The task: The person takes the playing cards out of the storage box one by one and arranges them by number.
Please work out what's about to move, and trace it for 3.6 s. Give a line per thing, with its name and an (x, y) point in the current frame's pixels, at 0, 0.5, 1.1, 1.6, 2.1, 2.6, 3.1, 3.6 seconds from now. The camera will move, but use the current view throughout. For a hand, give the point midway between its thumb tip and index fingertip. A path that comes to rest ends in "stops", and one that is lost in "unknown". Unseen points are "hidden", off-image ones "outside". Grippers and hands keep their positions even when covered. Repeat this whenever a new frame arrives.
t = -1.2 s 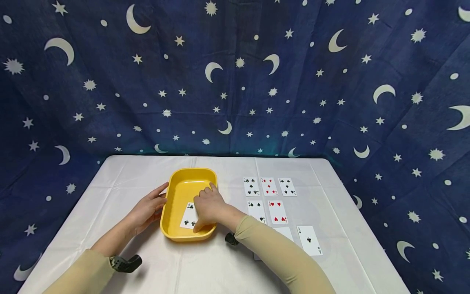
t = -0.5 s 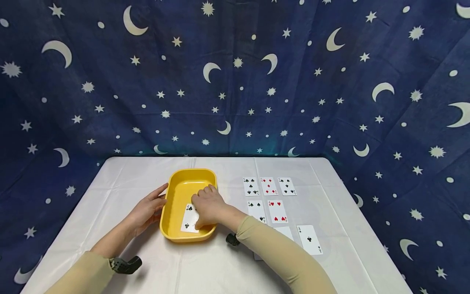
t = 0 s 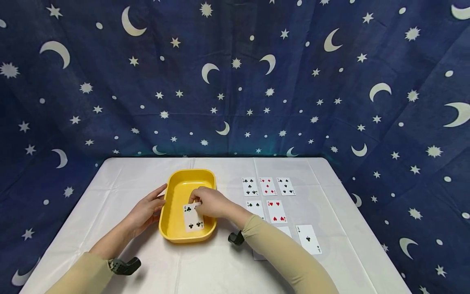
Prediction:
four of clubs playing card: (193, 217) (216, 189) (257, 185) (287, 195) (298, 204) (298, 209) stops
right hand: (196, 207) (220, 178) (261, 175) (290, 185) (301, 195) (300, 198) stops

